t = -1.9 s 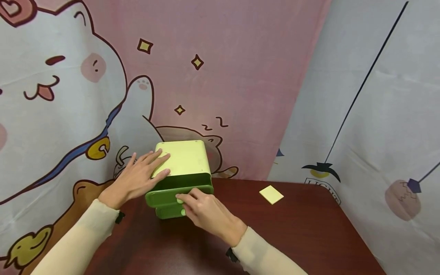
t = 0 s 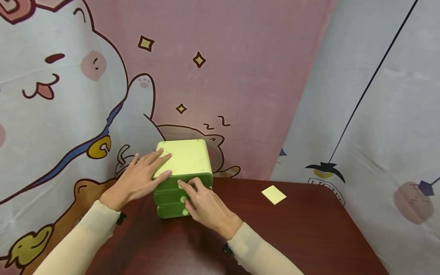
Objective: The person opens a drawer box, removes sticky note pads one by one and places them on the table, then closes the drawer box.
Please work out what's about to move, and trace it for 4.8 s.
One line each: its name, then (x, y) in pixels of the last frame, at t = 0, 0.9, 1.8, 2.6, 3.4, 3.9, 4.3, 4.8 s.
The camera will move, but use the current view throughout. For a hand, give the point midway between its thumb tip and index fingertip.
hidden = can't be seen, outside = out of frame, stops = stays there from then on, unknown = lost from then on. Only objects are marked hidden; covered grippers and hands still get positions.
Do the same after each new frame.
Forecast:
right hand: (185, 191) (189, 200) (185, 205) (185, 205) (186, 204) (186, 207) (187, 209) (187, 211)

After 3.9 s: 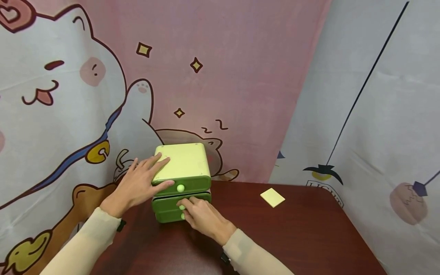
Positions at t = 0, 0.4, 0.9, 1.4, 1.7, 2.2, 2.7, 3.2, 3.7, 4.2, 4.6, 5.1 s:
green drawer with round knob: (181, 202) (180, 204) (180, 206) (181, 208) (181, 209) (181, 210) (181, 211) (181, 212) (181, 214) (181, 215) (181, 217) (181, 219)
right hand: (185, 210) (185, 213) (185, 214) (186, 217) (186, 219) (186, 221) (186, 224) (186, 227) (186, 230) (187, 235) (187, 238) (187, 241)

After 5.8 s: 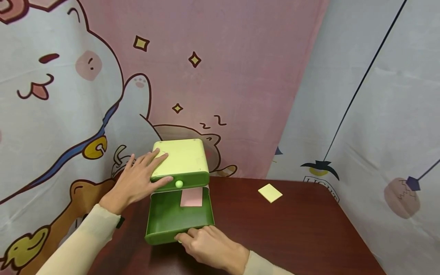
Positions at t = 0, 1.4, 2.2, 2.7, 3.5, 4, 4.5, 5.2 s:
pink sticky note pad: (192, 197) (192, 197) (192, 197) (192, 197) (184, 205) (183, 205) (184, 205) (182, 214)
right hand: (186, 243) (188, 250) (188, 251) (180, 237) (189, 209) (189, 210) (193, 210) (189, 215)

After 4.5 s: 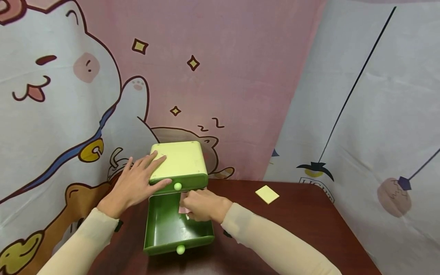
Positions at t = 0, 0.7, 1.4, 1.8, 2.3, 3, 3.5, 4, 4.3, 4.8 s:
pink sticky note pad: (185, 207) (183, 216) (182, 216) (182, 219) (183, 219) (184, 220) (185, 218) (185, 215) (185, 213) (192, 210)
right hand: (192, 212) (187, 217) (185, 218) (184, 220) (185, 222) (187, 221) (187, 218) (188, 216) (188, 215) (193, 212)

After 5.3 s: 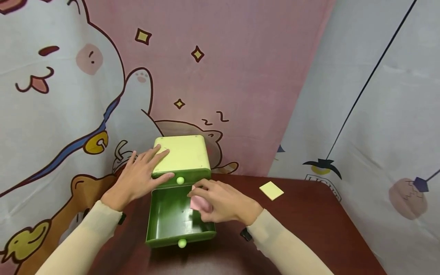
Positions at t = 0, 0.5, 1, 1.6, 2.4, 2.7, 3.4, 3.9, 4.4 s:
pink sticky note pad: (200, 203) (213, 201) (228, 200) (240, 198) (249, 195) (252, 195) (255, 199) stops
right hand: (200, 206) (213, 203) (229, 202) (243, 200) (254, 200) (257, 201) (261, 205) stops

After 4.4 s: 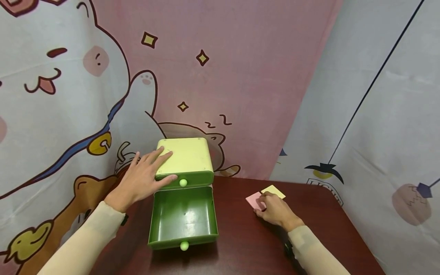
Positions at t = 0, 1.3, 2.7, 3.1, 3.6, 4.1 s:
right hand: (262, 208) (258, 208) (235, 227) (224, 237) (209, 250) (196, 254)

